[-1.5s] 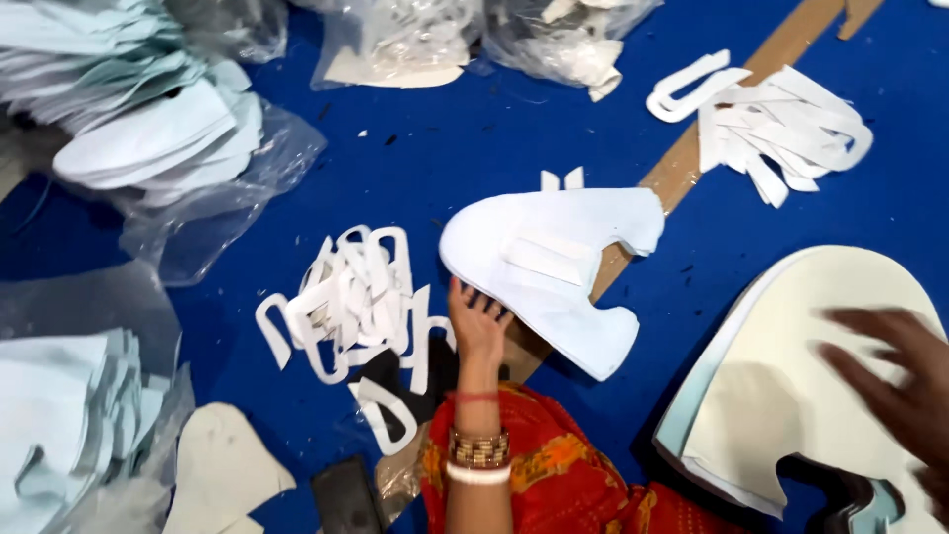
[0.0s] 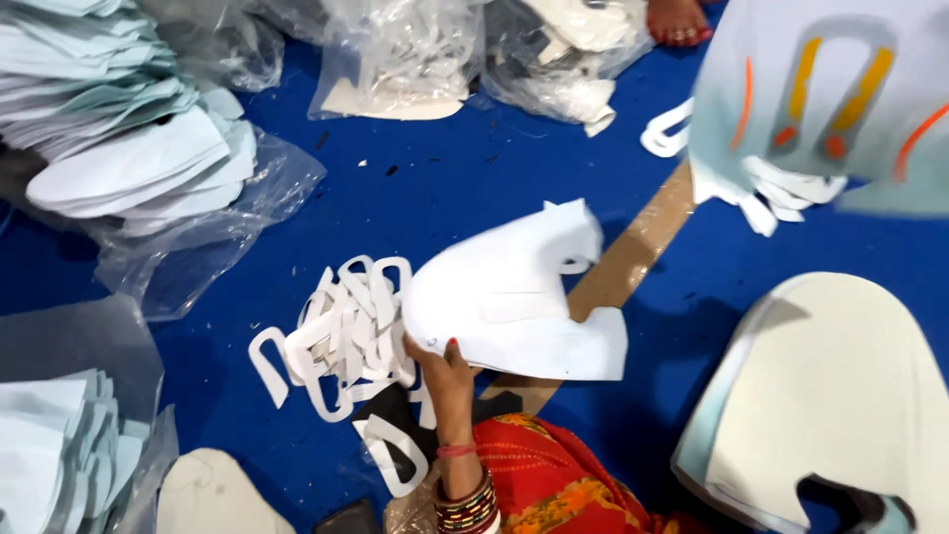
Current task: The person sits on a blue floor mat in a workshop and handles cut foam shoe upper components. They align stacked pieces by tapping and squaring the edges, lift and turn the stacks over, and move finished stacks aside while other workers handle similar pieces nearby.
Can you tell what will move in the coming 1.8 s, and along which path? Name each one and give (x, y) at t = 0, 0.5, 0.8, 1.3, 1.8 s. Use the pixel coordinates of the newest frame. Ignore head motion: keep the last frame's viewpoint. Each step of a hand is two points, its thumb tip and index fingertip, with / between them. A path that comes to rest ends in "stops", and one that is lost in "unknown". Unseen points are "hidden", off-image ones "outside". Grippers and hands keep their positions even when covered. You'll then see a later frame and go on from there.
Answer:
white foam shoe upper with U-shaped patch: (512, 301) (541, 346) stops
pale blue shoe upper with orange and yellow stripes: hidden (913, 422) (803, 517) outside outside
left hand: (453, 340)/(406, 329) (706, 443)/(665, 339) (761, 484)/(752, 439) (758, 520)/(810, 529) (784, 471)/(792, 438)

